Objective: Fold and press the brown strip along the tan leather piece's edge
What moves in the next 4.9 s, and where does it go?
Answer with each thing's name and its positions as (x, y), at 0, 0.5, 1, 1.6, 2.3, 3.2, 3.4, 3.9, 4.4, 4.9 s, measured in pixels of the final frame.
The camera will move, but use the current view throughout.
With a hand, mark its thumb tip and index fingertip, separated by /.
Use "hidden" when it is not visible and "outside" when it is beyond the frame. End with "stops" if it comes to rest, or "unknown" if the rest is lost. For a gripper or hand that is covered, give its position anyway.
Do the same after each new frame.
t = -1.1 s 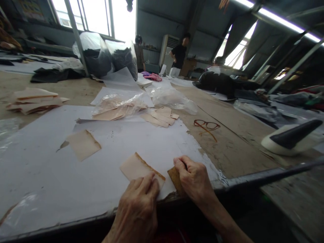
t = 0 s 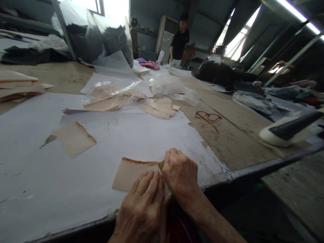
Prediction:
small flat brown scraper: (161, 166) (157, 159) (154, 148) (153, 157) (156, 140) (155, 156) (148, 150) (150, 158) (155, 155) (157, 153)
left hand: (159, 199)/(164, 179) (164, 192)/(164, 177) (165, 195)/(166, 178) stops
right hand: (170, 153)/(169, 158) (165, 146)/(166, 149) (163, 138)/(163, 140) (161, 145)/(161, 147) (166, 126)/(166, 130) (162, 135)/(161, 141) (153, 138)/(154, 143) (158, 140)/(158, 146) (161, 137)/(161, 142) (161, 133)/(161, 138)

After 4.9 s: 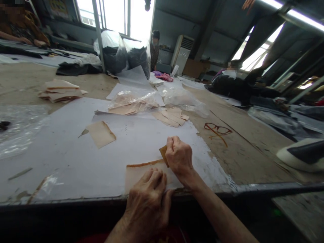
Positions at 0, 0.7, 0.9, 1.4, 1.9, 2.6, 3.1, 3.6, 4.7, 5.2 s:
small flat brown scraper: (164, 155) (153, 149) (157, 143) (152, 155) (164, 144) (155, 142) (150, 159) (157, 146) (149, 162) (148, 146)
left hand: (168, 190)/(172, 178) (166, 188)/(169, 173) (167, 189)/(170, 176) (168, 189)/(173, 176) (168, 189)/(170, 175) (167, 189)/(169, 174) stops
right hand: (170, 137)/(169, 143) (159, 136)/(160, 141) (166, 131)/(166, 135) (157, 142)/(158, 147) (168, 132)/(164, 140) (164, 132)/(161, 138) (152, 144)/(154, 149) (162, 133)/(158, 142) (150, 148)/(151, 153) (157, 134)/(155, 140)

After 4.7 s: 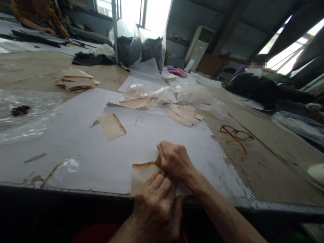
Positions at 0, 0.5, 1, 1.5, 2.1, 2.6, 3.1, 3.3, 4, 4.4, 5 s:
long tan leather piece with brown edge strip: (153, 174) (151, 172) (152, 173) (154, 171) (161, 174) (155, 172) (158, 174) (159, 174) (154, 172) (160, 176) (156, 173)
small flat brown scraper: (158, 161) (158, 144) (157, 161) (171, 144) (164, 156) (157, 162) (161, 155) (168, 155) (158, 159) (171, 160) (160, 161)
left hand: (180, 196)/(183, 177) (178, 194)/(181, 177) (178, 195)/(183, 183) (179, 195)/(180, 177) (163, 200)/(171, 183) (163, 197)/(169, 182) (164, 200)/(168, 182) (164, 200)/(168, 181) (162, 197)/(169, 186) (162, 199)/(172, 187) (162, 200)/(169, 183)
right hand: (161, 147)/(161, 152) (169, 132)/(166, 138) (160, 145)/(161, 150) (177, 131)/(169, 138) (172, 139)/(169, 148) (164, 146)/(163, 151) (164, 136)/(163, 145) (169, 148)/(170, 140) (163, 149)/(161, 150) (172, 146)/(173, 148) (167, 151)/(165, 150)

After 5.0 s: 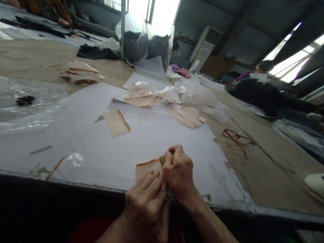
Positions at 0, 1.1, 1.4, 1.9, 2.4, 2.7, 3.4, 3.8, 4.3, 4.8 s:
small flat brown scraper: (163, 161) (166, 153) (166, 167) (173, 166) (174, 156) (163, 159) (160, 162) (162, 151) (164, 167) (164, 158)
left hand: (165, 199)/(173, 183) (166, 202)/(175, 185) (166, 203)/(174, 186) (166, 202)/(174, 183) (165, 203)/(175, 182) (166, 202)/(174, 180) (167, 203)/(175, 182) (166, 200)/(177, 189) (167, 202)/(177, 190) (167, 201)/(175, 186)
right hand: (171, 151)/(169, 150) (171, 142)/(170, 144) (172, 155)/(169, 156) (176, 150)/(174, 151) (178, 145)/(176, 147) (169, 150)/(166, 150) (165, 151)/(162, 152) (169, 139)/(167, 141) (169, 155)/(166, 157) (170, 144)/(167, 146)

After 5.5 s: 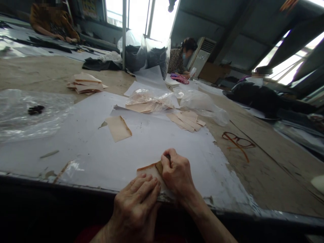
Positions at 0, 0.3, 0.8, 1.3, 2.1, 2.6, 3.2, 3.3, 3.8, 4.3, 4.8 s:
long tan leather piece with brown edge strip: (158, 178) (157, 174) (155, 174) (159, 174) (158, 172) (159, 170) (159, 171) (157, 171) (157, 171) (162, 171) (161, 170)
small flat brown scraper: (160, 167) (157, 159) (156, 166) (166, 158) (160, 165) (166, 155) (166, 159) (160, 164) (158, 164) (170, 156) (170, 154)
left hand: (157, 198)/(165, 186) (155, 198)/(163, 184) (154, 196)/(164, 184) (155, 199)/(164, 182) stops
right hand: (166, 155)/(163, 157) (165, 147)/(163, 147) (163, 152)/(161, 154) (171, 145)/(169, 148) (165, 147)/(162, 150) (170, 142)/(168, 144) (171, 144)/(168, 146) (166, 147)/(163, 149) (165, 147)/(162, 150) (174, 142)/(171, 145) (174, 140)/(171, 141)

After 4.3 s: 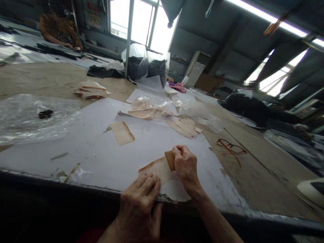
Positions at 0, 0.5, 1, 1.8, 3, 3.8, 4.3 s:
long tan leather piece with brown edge strip: (163, 173) (163, 173) (157, 174) (154, 172) (154, 173) (153, 173) (159, 177)
small flat brown scraper: (170, 160) (170, 159) (155, 163) (152, 160) (152, 163) (150, 163) (161, 163)
right hand: (174, 147)/(171, 150) (173, 146)/(171, 146) (160, 150)/(158, 152) (159, 148)/(157, 149) (157, 153)/(155, 154) (155, 153)/(153, 155) (163, 149)/(160, 152)

